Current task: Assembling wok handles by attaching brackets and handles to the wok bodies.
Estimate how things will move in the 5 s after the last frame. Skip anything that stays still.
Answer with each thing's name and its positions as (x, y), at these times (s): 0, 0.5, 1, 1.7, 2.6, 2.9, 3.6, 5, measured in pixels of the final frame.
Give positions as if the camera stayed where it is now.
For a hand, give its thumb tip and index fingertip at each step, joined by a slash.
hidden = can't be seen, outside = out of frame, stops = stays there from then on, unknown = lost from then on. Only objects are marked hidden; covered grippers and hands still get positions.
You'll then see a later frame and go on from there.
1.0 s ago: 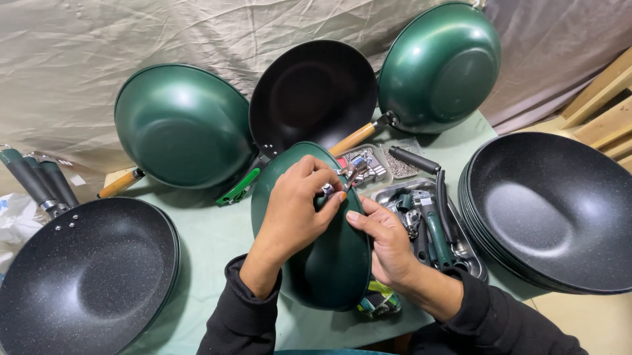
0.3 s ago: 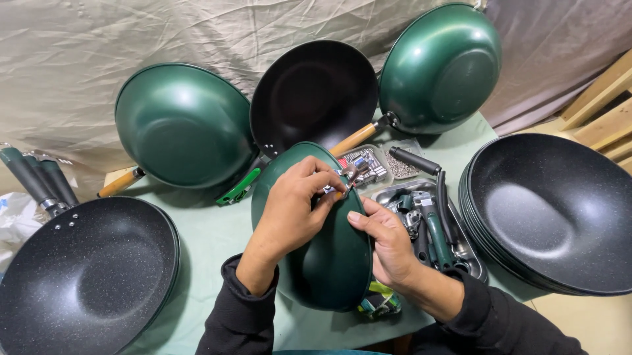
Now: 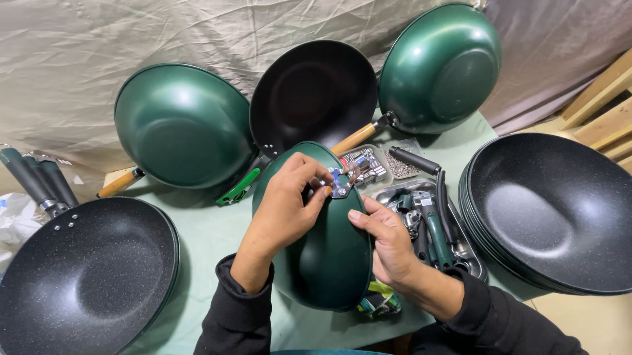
left hand: (326, 189)/(330, 184) (342, 195)/(339, 193) (339, 196)/(339, 195) (341, 198)/(336, 192) (341, 197)/(341, 194) stops

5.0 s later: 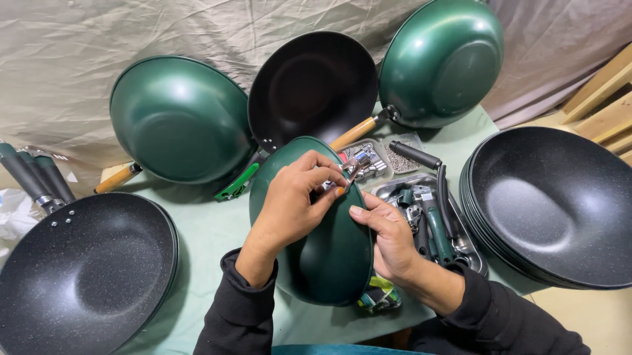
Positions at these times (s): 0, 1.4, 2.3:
green wok with speckled black interior and no handle: (312, 221) (278, 230) (247, 251)
shiny metal handle bracket: (350, 170) (279, 177) (173, 330)
left hand: (342, 189)/(342, 188) (276, 204)/(275, 202) (197, 324)/(191, 323)
right hand: (350, 209)/(338, 191) (286, 242)/(282, 212) (216, 336)/(204, 320)

